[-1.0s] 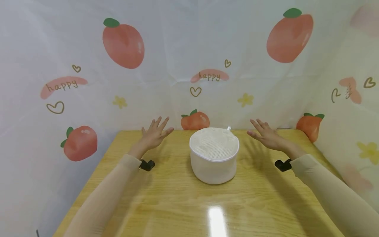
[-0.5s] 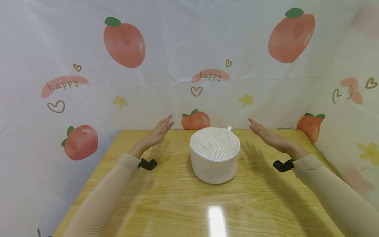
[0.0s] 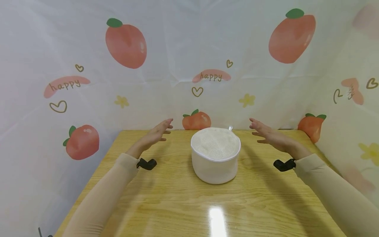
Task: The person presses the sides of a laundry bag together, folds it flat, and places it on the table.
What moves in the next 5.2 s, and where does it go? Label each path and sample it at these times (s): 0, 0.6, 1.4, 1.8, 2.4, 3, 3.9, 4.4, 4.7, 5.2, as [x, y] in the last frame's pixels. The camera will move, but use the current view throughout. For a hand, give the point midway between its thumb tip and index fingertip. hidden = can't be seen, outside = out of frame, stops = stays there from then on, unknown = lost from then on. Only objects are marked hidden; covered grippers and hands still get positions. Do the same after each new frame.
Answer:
left hand: [169, 120] [172, 122] [179, 129] [181, 132] [185, 135] [189, 133] [202, 145] [201, 149] [202, 150] [207, 156]
right hand: [251, 122] [251, 124] [247, 128] [246, 131] [243, 133] [241, 130] [229, 147] [229, 146] [229, 139] [220, 146]

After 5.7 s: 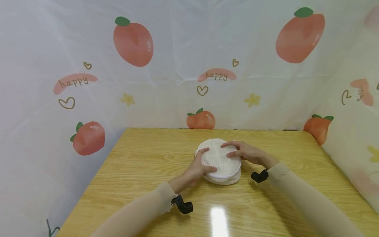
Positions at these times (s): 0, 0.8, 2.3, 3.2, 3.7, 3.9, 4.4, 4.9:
white mesh laundry bag: [219, 161] [219, 163] [216, 163] [215, 165] [215, 165] [215, 165] [213, 167] [213, 167]
left hand: [212, 160] [200, 153] [203, 159] [203, 156] [212, 157] [211, 159] [210, 165] [210, 167]
right hand: [223, 152] [226, 147] [222, 157] [221, 157] [219, 157] [218, 159] [214, 164] [213, 167]

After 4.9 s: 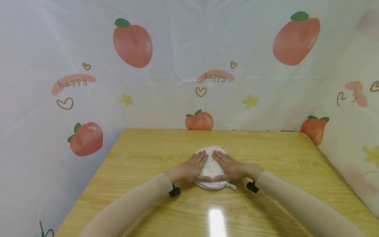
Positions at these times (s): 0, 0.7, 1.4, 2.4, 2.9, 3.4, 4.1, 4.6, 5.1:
left hand: [208, 168] [208, 164] [223, 184] [223, 186] [223, 187] unknown
right hand: [212, 167] [215, 159] [210, 147] [204, 155] [204, 156] [204, 156] [204, 156] [204, 156] [205, 152]

